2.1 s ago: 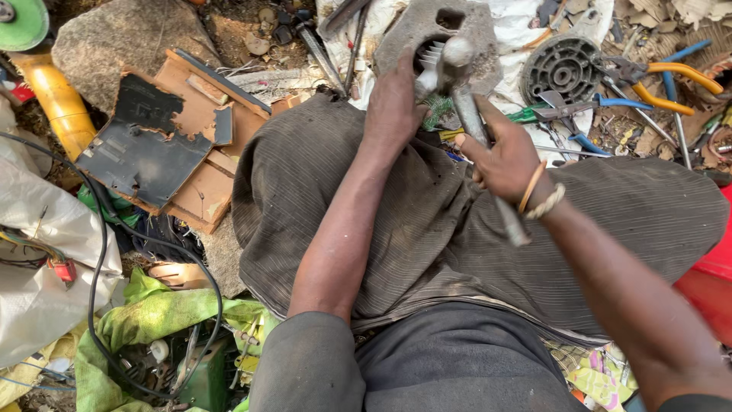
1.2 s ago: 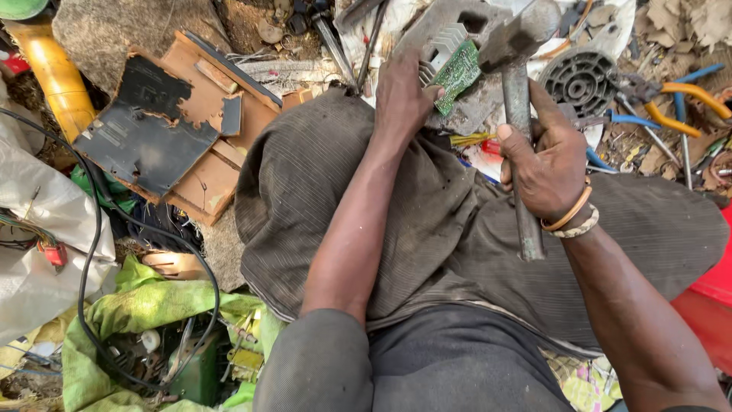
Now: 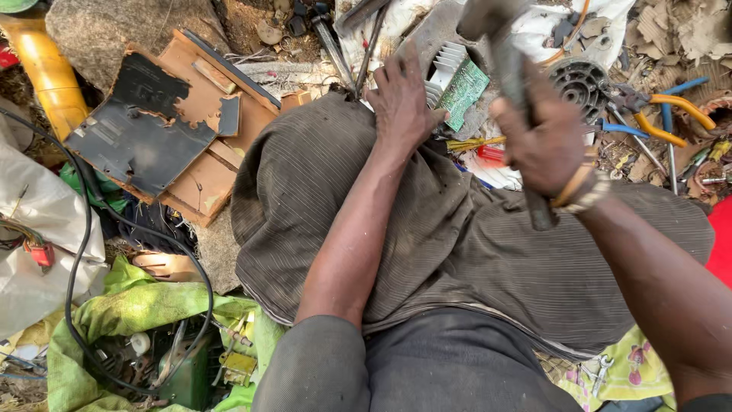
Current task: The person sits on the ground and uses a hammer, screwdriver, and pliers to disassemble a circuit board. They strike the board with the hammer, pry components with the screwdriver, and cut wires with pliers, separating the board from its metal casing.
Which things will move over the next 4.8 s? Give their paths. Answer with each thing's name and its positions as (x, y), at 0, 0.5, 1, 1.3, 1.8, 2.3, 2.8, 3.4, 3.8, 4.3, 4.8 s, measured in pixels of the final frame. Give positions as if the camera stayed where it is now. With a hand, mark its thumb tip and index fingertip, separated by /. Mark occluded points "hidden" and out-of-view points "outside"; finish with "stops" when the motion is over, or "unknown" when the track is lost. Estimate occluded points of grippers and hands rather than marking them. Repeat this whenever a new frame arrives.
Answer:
metal-handled hammer: (515, 92) (559, 124) (495, 321) stops
circuit board with heat sink: (457, 86) (455, 88) (495, 119) (511, 148) (554, 187) (566, 249) (603, 293) (546, 228) (551, 306) (539, 271) (507, 236)
left hand: (449, 114)/(410, 42) (441, 104)/(421, 72) (470, 135)/(471, 84) (495, 155)/(489, 126) (551, 161)/(520, 134) (557, 200)/(570, 177) (631, 304)/(598, 221) (524, 233)/(539, 169) (506, 326)/(557, 251) (485, 235)/(518, 219) (460, 179)/(481, 200)
right hand: (500, 97)/(523, 45) (539, 146)/(556, 104) (522, 179)/(522, 163) (523, 159)/(520, 143) (628, 224)/(571, 190) (689, 258)/(600, 192) (682, 338)/(638, 220) (506, 255)/(556, 196) (525, 289)/(557, 311) (532, 286)/(556, 300) (506, 251)/(521, 251)

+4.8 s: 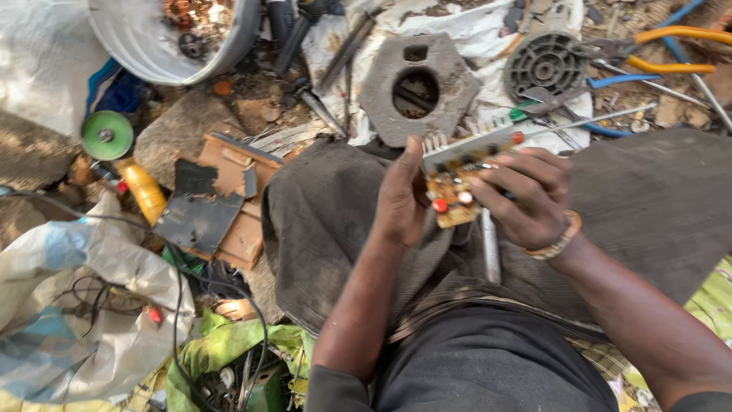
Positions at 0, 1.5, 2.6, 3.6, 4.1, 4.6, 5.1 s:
circuit board with heat sink: (467, 175) (433, 129) (423, 120) (427, 141) (429, 150) (445, 131) (447, 136)
red-handled screwdriver: (555, 128) (555, 128) (555, 128) (541, 145) (500, 166) (686, 112) outside
green-handled screwdriver with yellow shaft: (517, 114) (641, 54) outside stops
left hand: (408, 146)/(444, 156) (418, 126)/(406, 113) (390, 98)/(375, 91) (399, 110)/(392, 98) (429, 129)/(413, 104) (435, 135)/(424, 102) (438, 125)/(431, 99)
right hand: (467, 187)/(468, 180) (622, 72)/(634, 59) (499, 80)/(487, 55) (472, 171)/(475, 159) (480, 156)/(492, 144) (619, 94)/(611, 82) (657, 194)/(625, 195)

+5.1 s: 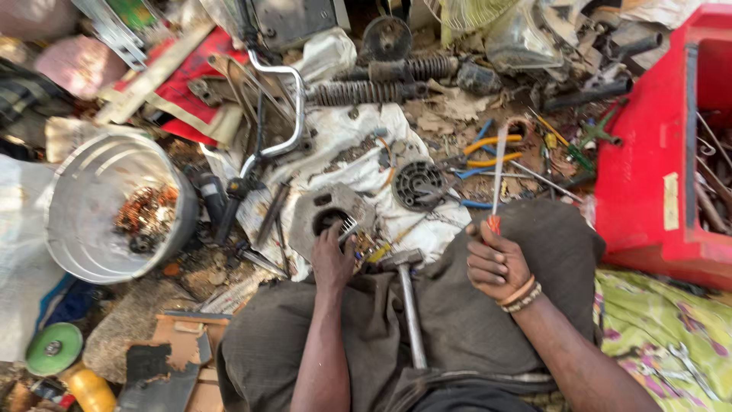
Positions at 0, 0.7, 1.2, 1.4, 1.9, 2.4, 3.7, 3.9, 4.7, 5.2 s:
red-handled screwdriver: (496, 200) (453, 184) (424, 239) (429, 244) (421, 215) (444, 212) (493, 194) (459, 231) (433, 231) (428, 237)
left hand: (351, 235)/(339, 218) (348, 233)/(339, 216) (345, 231)/(332, 213) (345, 229)/(332, 211) (346, 233)/(334, 210) (342, 237)/(331, 213) (347, 224)/(340, 208) (351, 220)/(341, 206) (353, 222)/(343, 214) (378, 248)/(350, 217)
right hand: (489, 223)/(471, 230) (473, 213)/(445, 209) (431, 251)/(429, 232) (445, 240)/(428, 240) (446, 232)/(422, 236) (461, 248)/(425, 252) (506, 220)/(486, 207) (456, 238)/(455, 224) (449, 257)/(452, 238) (443, 260)/(447, 241)

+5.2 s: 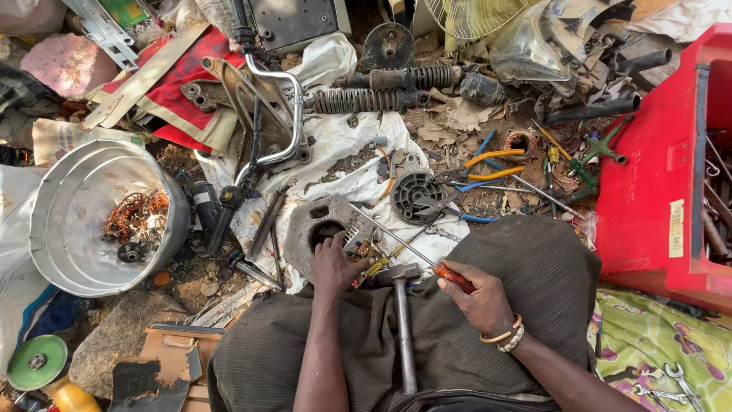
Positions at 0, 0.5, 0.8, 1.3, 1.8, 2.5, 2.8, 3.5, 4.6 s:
red-handled screwdriver: (426, 260) (419, 278) (422, 282) (420, 280) (416, 276) (412, 263) (413, 272) (419, 272) (414, 264)
left hand: (371, 263)/(342, 230) (360, 258)/(333, 232) (363, 253)/(334, 230) (362, 251)/(333, 232) (363, 251)/(332, 231) (367, 250)/(337, 227) (366, 249)/(337, 227) stops
right hand: (439, 283)/(443, 261) (439, 298)/(440, 277) (439, 301)/(439, 280) (440, 297)/(440, 276) (437, 299)/(434, 278) (436, 294)/(429, 272) (430, 279)/(425, 288) (440, 273)/(434, 274) (446, 272)/(459, 262)

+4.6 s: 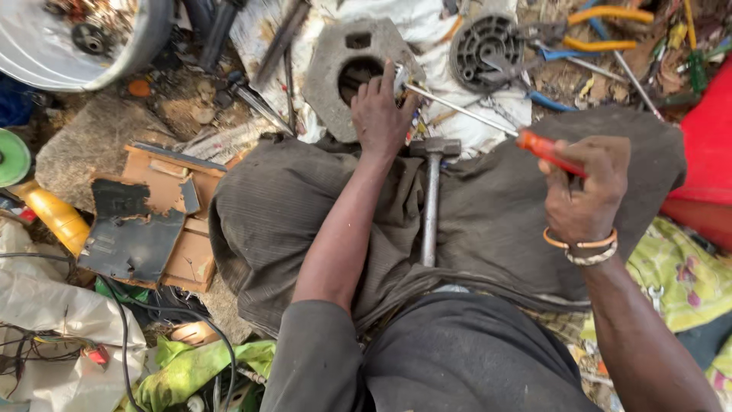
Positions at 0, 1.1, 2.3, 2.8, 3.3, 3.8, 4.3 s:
red-handled screwdriver: (507, 130) (535, 69) (580, 90) (549, 86) (492, 89) (561, 94) (599, 121)
left hand: (417, 96)/(388, 59) (409, 87)/(409, 73) (405, 86)/(402, 77) (305, 159)/(297, 156) (187, 379)/(168, 388) (461, 114)/(446, 86) (378, 105)/(363, 80)
right hand: (548, 152)/(571, 145) (505, 66)/(543, 46) (541, 91)/(574, 72) (522, 81)/(550, 63) (509, 90)/(527, 71) (551, 78)/(558, 72) (588, 126)/(588, 109)

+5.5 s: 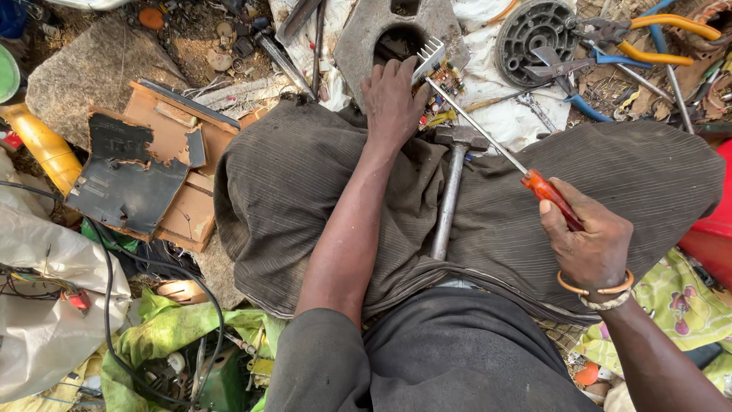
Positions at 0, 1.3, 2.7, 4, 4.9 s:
circuit board with heat sink: (436, 78) (439, 82) (433, 93) (438, 81) (441, 79)
red-handled screwdriver: (512, 160) (513, 153) (567, 110) (552, 23) (598, 10)
left hand: (426, 92)/(411, 60) (426, 98)/(413, 65) (428, 93)/(404, 65) (423, 84)/(422, 69) (423, 83)/(422, 74)
right hand: (543, 204)/(558, 180) (540, 174)/(536, 170) (605, 122)/(656, 102) (523, 36)/(541, 10) (550, 21)/(560, 15)

